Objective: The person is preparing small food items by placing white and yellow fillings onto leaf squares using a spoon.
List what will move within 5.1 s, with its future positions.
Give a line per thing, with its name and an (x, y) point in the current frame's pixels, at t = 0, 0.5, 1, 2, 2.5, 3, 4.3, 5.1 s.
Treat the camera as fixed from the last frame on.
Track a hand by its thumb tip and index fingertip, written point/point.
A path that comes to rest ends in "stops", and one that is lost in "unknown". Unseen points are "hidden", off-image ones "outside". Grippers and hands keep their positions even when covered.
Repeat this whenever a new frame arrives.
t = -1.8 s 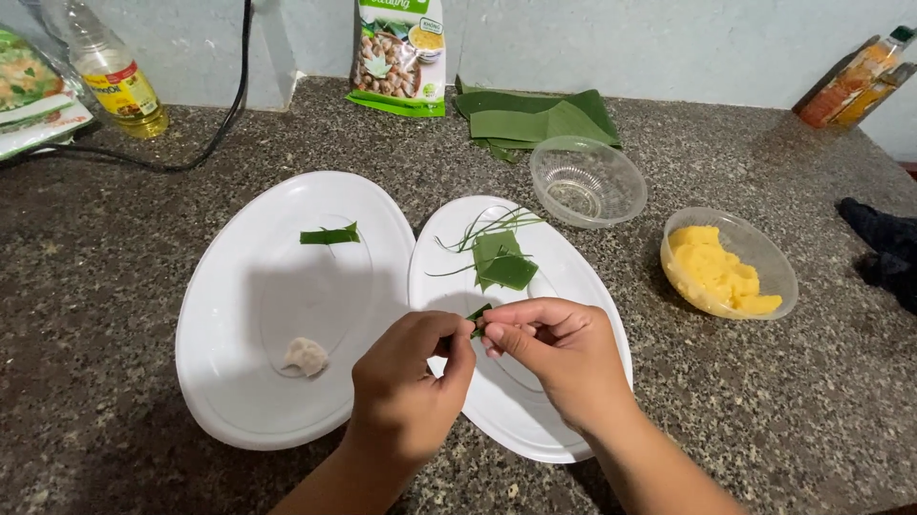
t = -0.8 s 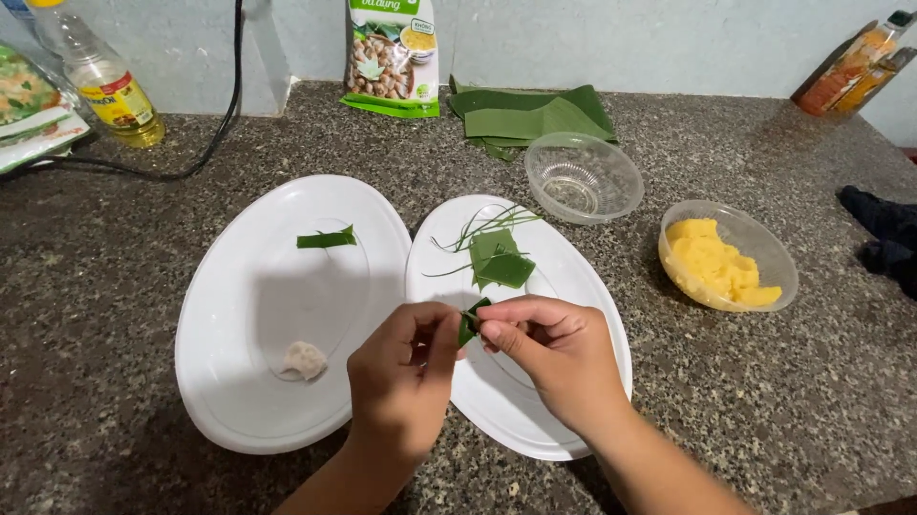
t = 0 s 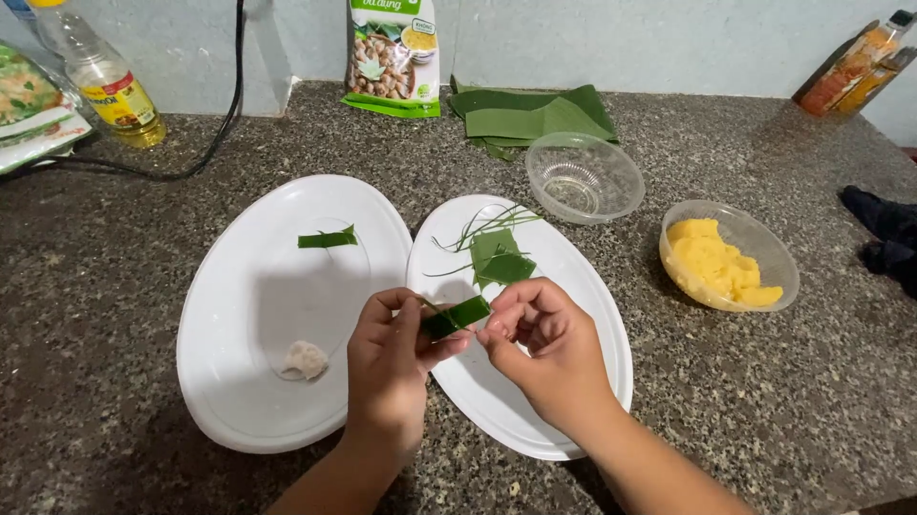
tied banana leaf roll: (456, 318) (455, 328) (473, 329) (462, 314) (467, 314) (463, 314) (474, 319) (483, 330)
left hand: (409, 302)/(420, 304) (418, 312)/(429, 316) (438, 307)/(466, 305) (440, 312)/(445, 306) (446, 315)/(449, 309) (442, 314)/(450, 311) (449, 319)/(452, 312) (461, 328)/(469, 320)
right hand: (481, 334)/(496, 312) (482, 340)/(472, 305) (466, 342)/(472, 317) (481, 326)/(490, 322) (473, 333)/(485, 347) (481, 335)/(480, 324) (486, 340)/(487, 344) (492, 349)/(476, 353)

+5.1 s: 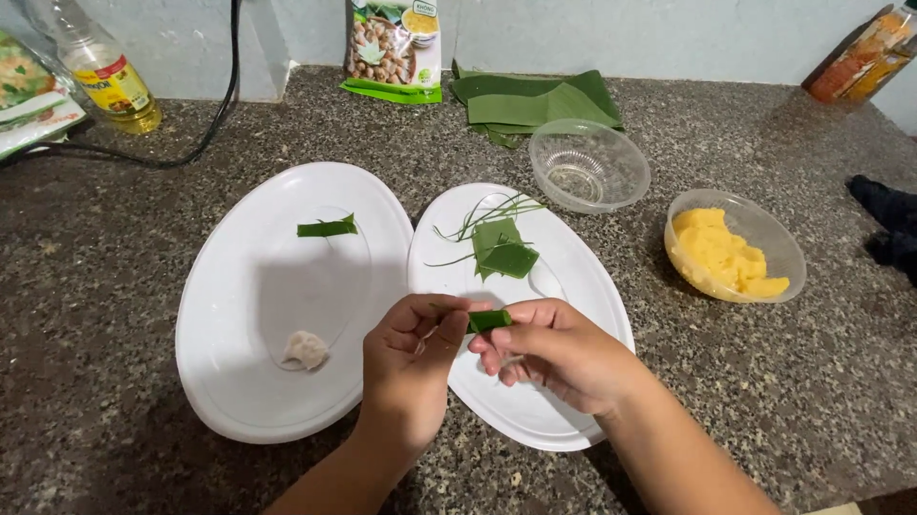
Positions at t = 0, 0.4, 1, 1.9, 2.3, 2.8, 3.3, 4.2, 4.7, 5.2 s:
tied banana leaf roll: (484, 320) (483, 313) (473, 308) (466, 309) (465, 311) (482, 309) (498, 315) (501, 358) (514, 376) (512, 363)
left hand: (462, 319)/(470, 310) (462, 317)/(472, 305) (453, 316)/(459, 302) (437, 305)/(443, 297) (435, 303)/(441, 297) (458, 314)/(459, 290) (476, 314)/(480, 308) (490, 344)/(487, 367) (509, 369)/(491, 383) (510, 354)/(492, 376)
right hand: (494, 339)/(477, 344) (491, 329)/(483, 333) (486, 323)/(487, 316) (476, 325)/(481, 332) (484, 334)/(490, 332) (480, 323)/(488, 328) (509, 313)/(496, 307) (511, 344)/(504, 338) (504, 365)/(499, 362) (504, 356)/(488, 322)

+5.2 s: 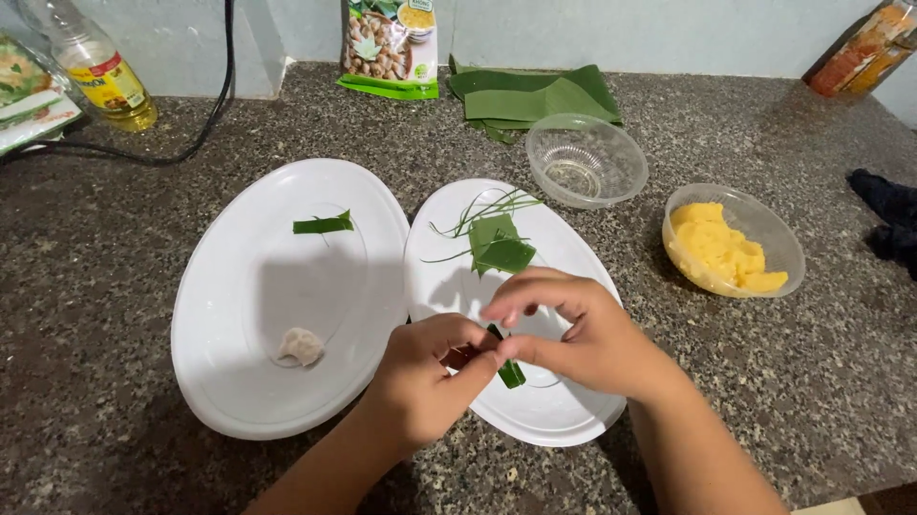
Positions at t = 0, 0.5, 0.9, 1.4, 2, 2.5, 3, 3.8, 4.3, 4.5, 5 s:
tied banana leaf roll: (506, 360) (501, 353) (498, 352) (503, 354) (502, 356) (486, 342) (485, 326) (488, 324) (489, 325) (485, 328) (471, 305)
left hand: (504, 352)/(486, 374) (482, 344)/(485, 360) (482, 342)/(487, 357) (491, 348)/(496, 358) (490, 349)/(499, 358) (460, 331)/(484, 341) (470, 336)/(478, 318) (472, 336)/(478, 324) (480, 337)/(473, 332) (480, 333)/(475, 343) (459, 320)/(458, 317)
right hand: (497, 354)/(481, 319) (496, 348)/(500, 342) (497, 351)/(495, 347) (502, 336)/(502, 336) (496, 356)/(495, 346) (489, 334)/(492, 333) (491, 343)/(502, 335) (499, 328)/(510, 321) (501, 335)/(504, 329) (504, 328)/(499, 319) (485, 318)/(487, 322)

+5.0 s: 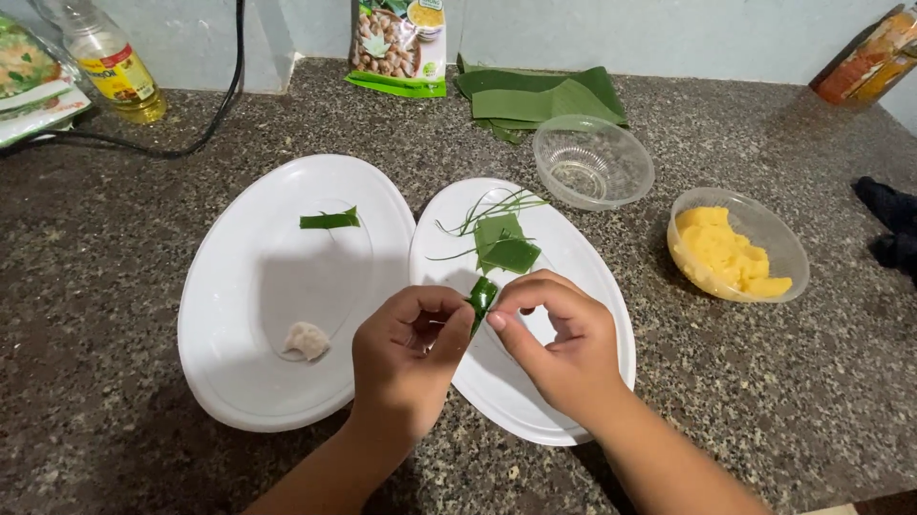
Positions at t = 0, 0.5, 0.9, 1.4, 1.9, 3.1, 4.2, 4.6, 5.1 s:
tied banana leaf roll: (480, 302) (470, 309) (471, 305) (485, 304) (478, 300) (476, 313) (483, 327) (480, 310) (479, 302)
left hand: (467, 316)/(466, 313) (445, 301)/(450, 303) (446, 302)/(453, 300) (464, 313)/(467, 312) (469, 308)/(476, 300) (475, 310)/(477, 314) (468, 317)/(475, 308) (467, 304)/(467, 303) (462, 307)/(468, 304)
right hand: (494, 315)/(495, 319) (490, 314)/(494, 318) (500, 311)/(500, 315) (491, 310)/(493, 311) (486, 313)/(489, 303) (483, 302)/(485, 296) (491, 303)/(486, 307) (481, 300)/(480, 298) (494, 299)/(491, 305)

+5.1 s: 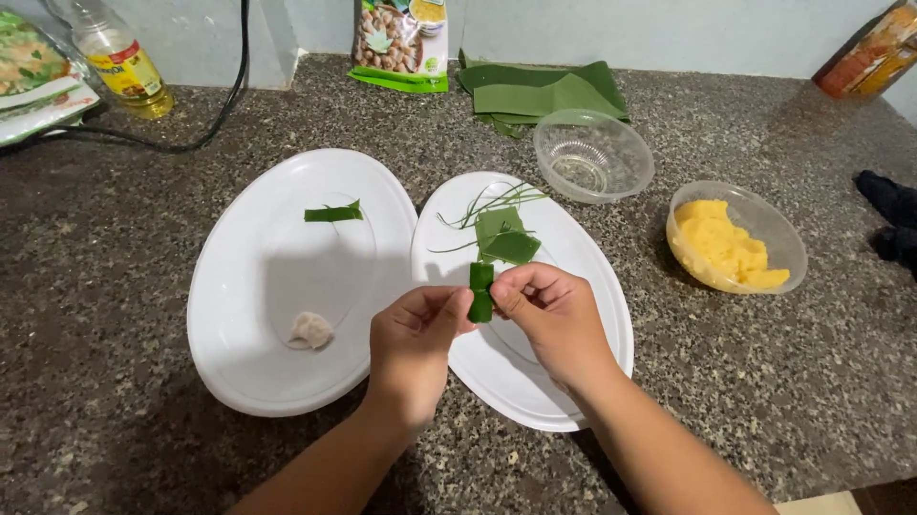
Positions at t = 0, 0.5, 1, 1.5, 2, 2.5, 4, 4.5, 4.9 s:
tied banana leaf roll: (480, 292) (476, 289) (479, 291) (478, 290) (478, 295) (344, 191) (328, 206) stops
small banana leaf square: (513, 248) (513, 248) (513, 248) (513, 248) (513, 248) (513, 248) (515, 246) (533, 208) (496, 236)
left hand: (463, 297)/(469, 295) (456, 293)/(465, 291) (459, 298)/(471, 298) (458, 296)/(467, 294) (464, 295)/(477, 301) (330, 197)/(335, 193) (464, 328)/(473, 326) (461, 334)/(474, 328) (422, 308)/(458, 286)
right hand: (494, 290)/(491, 295) (510, 271)/(487, 278) (496, 287)/(489, 291) (509, 274)/(499, 284) (490, 293)/(488, 293) (540, 252)/(525, 260) (520, 251)/(544, 251) (552, 215)/(557, 221) (525, 240)/(544, 243)

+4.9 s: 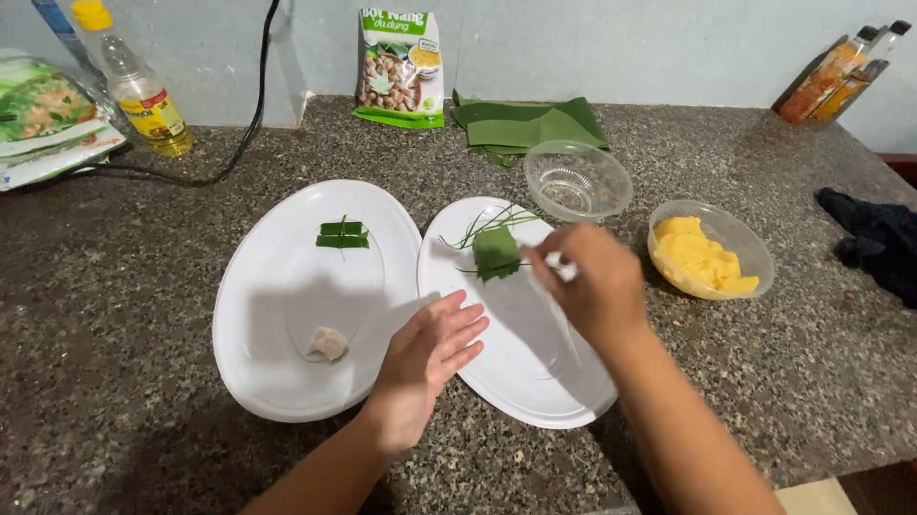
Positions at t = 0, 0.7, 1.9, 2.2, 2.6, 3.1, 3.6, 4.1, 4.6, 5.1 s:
small banana leaf square: (497, 249) (443, 318) (457, 340) (455, 336) (438, 320) (436, 315) (434, 309) stops
white plastic spoon: (563, 326) (561, 313) (581, 179) (647, 125) (517, 271) (504, 282) (487, 302) (499, 291) (491, 309) (507, 294)
left hand: (436, 312)/(464, 296) (447, 323)/(453, 310) (434, 324)/(463, 306) (433, 322)/(459, 302) (417, 310)/(450, 283) (409, 313)/(434, 285) (406, 311)/(433, 285) stops
right hand: (523, 251)/(540, 253) (577, 327)/(535, 324) (582, 176)/(581, 169) (639, 131)/(640, 125) (509, 276)/(515, 266) (498, 288)/(507, 276) (479, 312)/(483, 299) (493, 297)/(499, 285) (482, 320)/(486, 306) (498, 304)/(507, 287)

